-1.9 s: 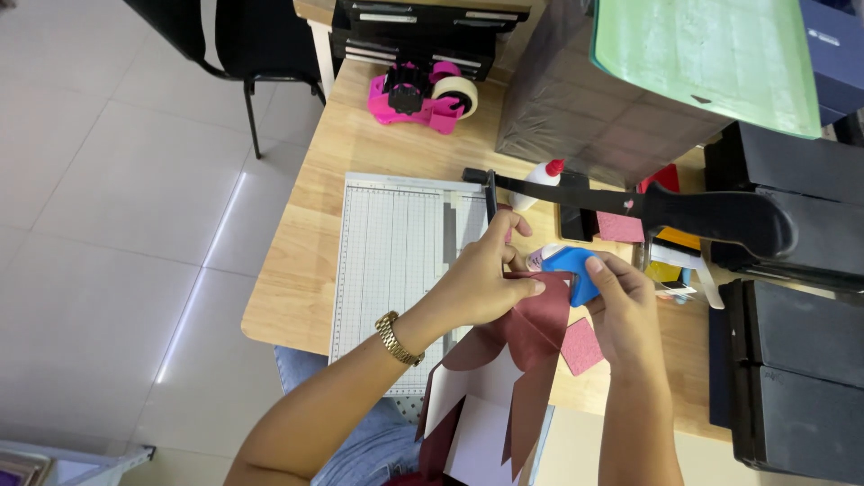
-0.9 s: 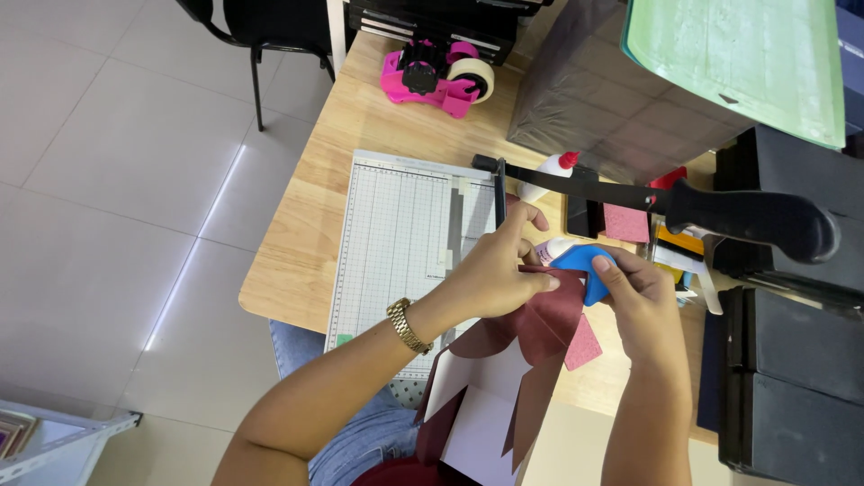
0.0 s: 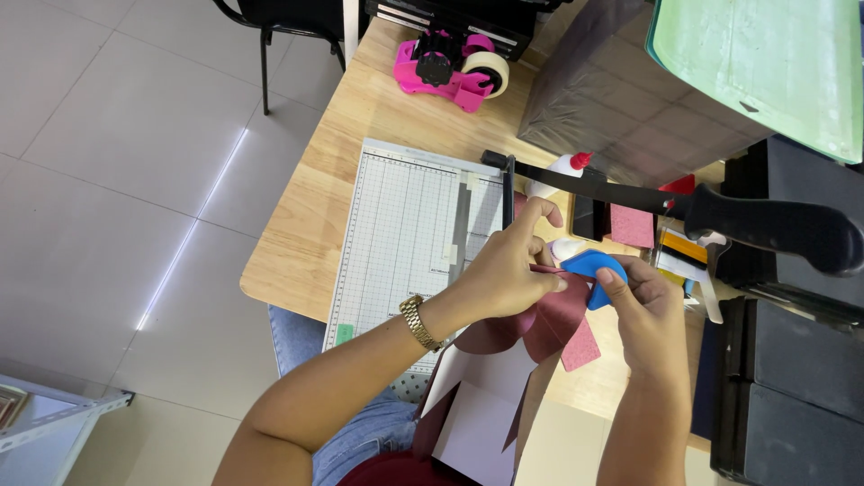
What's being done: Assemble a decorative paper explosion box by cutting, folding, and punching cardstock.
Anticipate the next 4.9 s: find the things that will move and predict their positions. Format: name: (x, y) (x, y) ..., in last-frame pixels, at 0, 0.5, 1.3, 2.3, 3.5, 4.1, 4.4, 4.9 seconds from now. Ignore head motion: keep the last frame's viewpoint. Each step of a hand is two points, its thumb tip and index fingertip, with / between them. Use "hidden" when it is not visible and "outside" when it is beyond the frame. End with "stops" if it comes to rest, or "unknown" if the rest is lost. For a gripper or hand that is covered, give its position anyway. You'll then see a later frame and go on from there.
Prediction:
maroon and white paper explosion box: (497, 367) (504, 365) (519, 321) (493, 333) (526, 332) (500, 365) (536, 388) (531, 403)
blue corner punch: (595, 273) (619, 267) (529, 353) (528, 372) (486, 385) (607, 381) (600, 299) (623, 290)
left hand: (558, 285)/(561, 228) (561, 280)/(558, 224) (520, 253)/(547, 225) (482, 219)/(493, 243) (504, 262)/(516, 262) (516, 308)/(526, 302) (558, 334)/(554, 297) (574, 344)/(597, 254)
right hand: (597, 265)/(594, 255) (635, 263)/(628, 262) (521, 358)/(530, 342) (532, 370)/(535, 352) (474, 393)/(487, 363) (635, 391)/(593, 364) (622, 290)/(602, 278) (638, 284)/(631, 262)

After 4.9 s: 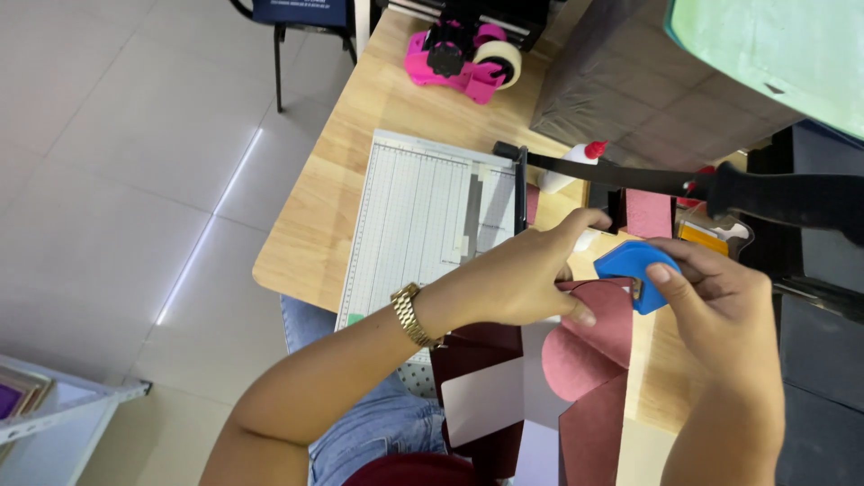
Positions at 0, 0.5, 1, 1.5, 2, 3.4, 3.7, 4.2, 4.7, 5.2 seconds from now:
maroon and white paper explosion box: (540, 385) (539, 384) (533, 382) (520, 352) (559, 273) (494, 350) (503, 354) (498, 389) (495, 390) (492, 380)
blue corner punch: (637, 273) (629, 272) (621, 271) (704, 343) (546, 367) (604, 367) (683, 371) (667, 291) (648, 295) (641, 291)
left hand: (586, 325)/(610, 233) (587, 322)/(612, 215) (581, 317)/(603, 215) (552, 277)/(572, 191) (533, 213)/(523, 136) (535, 307)/(571, 269) (567, 287)/(513, 289) (591, 319)/(538, 326) (587, 322)/(591, 290) (579, 310)/(585, 282)
right hand: (653, 266)/(647, 245) (645, 260)/(633, 247) (634, 256)/(621, 254) (747, 335)/(699, 321) (535, 371)/(558, 354) (587, 375)/(599, 343) (698, 383)/(694, 347) (696, 274)/(680, 257) (663, 279)/(652, 277) (654, 282)/(649, 275)

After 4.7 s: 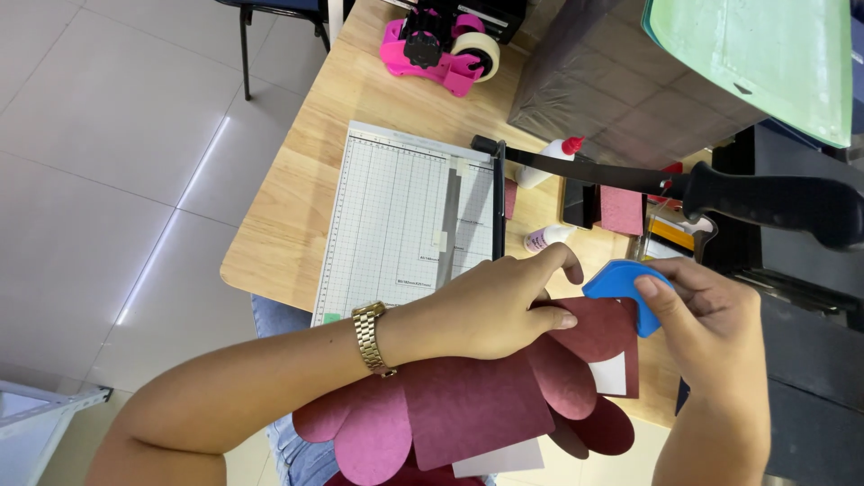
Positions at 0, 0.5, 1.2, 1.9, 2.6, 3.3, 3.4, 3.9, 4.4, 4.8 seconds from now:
maroon and white paper explosion box: (479, 392) (475, 381) (480, 377) (562, 316) (537, 321) (480, 339) (482, 339) (518, 363) (512, 368) (503, 365)
blue corner punch: (628, 292) (621, 288) (635, 275) (690, 409) (577, 401) (510, 395) (511, 394) (611, 288) (608, 285) (599, 283)
left hand: (570, 321)/(573, 289) (562, 309)/(567, 280) (562, 302)/(568, 275) (515, 236)/(530, 231) (529, 334)/(548, 313) (518, 308)/(532, 303) (519, 301)/(530, 297) (554, 306)/(566, 284) (559, 303)/(560, 261) (553, 299)/(556, 255)
right hand: (643, 276)/(631, 274) (633, 279)/(628, 271) (662, 267)/(646, 270) (742, 406)/(666, 382) (610, 393)/(559, 384) (534, 395)/(493, 369) (536, 399)/(497, 370) (653, 289)/(639, 274) (634, 279)/(610, 275) (625, 275)/(604, 282)

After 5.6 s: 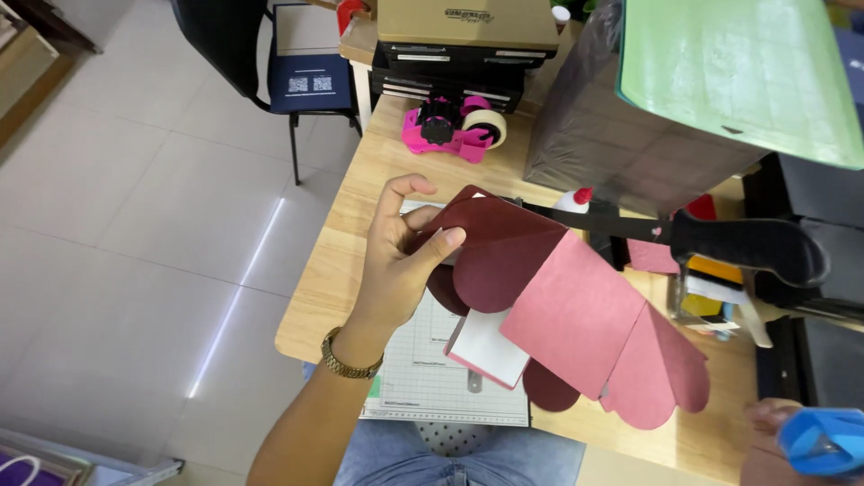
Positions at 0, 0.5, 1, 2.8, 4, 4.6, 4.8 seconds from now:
maroon and white paper explosion box: (553, 308) (548, 300) (571, 306) hidden (344, 391) (355, 379) (360, 379)
blue corner punch: (823, 441) (579, 432) (592, 395) (576, 385) (601, 439) (588, 469) outside
left hand: (459, 232)/(434, 200) (438, 238)/(404, 211) (461, 277)/(425, 251) unknown
right hand: (824, 437)/(794, 419) (577, 454)/(592, 411) (585, 405)/(616, 399) (604, 372)/(591, 373) (644, 421)/(626, 413) (596, 481)/outside outside

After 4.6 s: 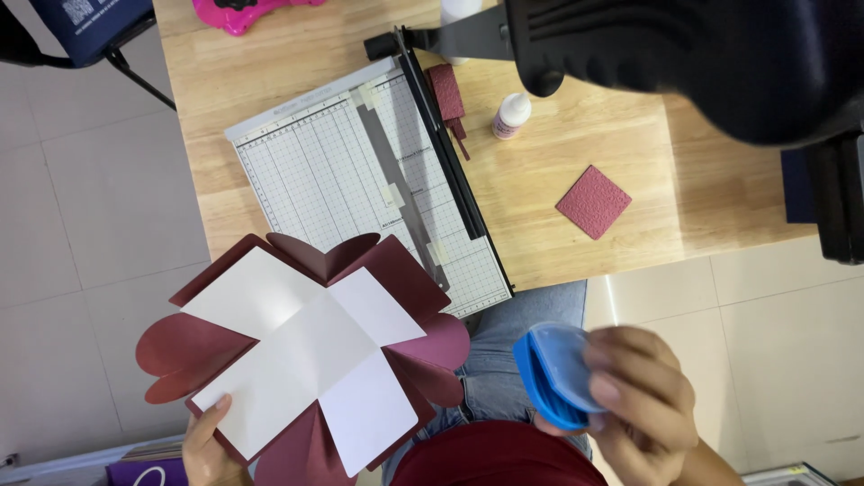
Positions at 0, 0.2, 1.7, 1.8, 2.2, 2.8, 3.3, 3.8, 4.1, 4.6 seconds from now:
maroon and white paper explosion box: (305, 356) (311, 353) (263, 340) (260, 343) (199, 355) (225, 234) (299, 208) (300, 211) (300, 214) (307, 214)
blue corner punch: (556, 375) (561, 413) (674, 206) stops
guillotine paper trimmer with black blade arm: (374, 203) (374, 203) (374, 203) (374, 203) (374, 203) (343, 236) (405, 207) (396, 203) (402, 209) (403, 205)
left hand: (225, 398)/(219, 362) (225, 392)/(224, 360) (188, 403)/(201, 385) (179, 405)/(198, 388) (160, 434)/(196, 402) (263, 299)/(272, 281) (304, 288)/(318, 313) (317, 295)/(323, 305) (307, 294)/(323, 317) (329, 304)/(316, 296)
right hand: (551, 417)/(602, 420) (586, 446)/(613, 446) (672, 179)/(689, 178) (678, 161)/(687, 156) (588, 200)/(581, 179) (627, 267)/(611, 234) (530, 350)/(546, 323) (529, 333)/(541, 328) stops

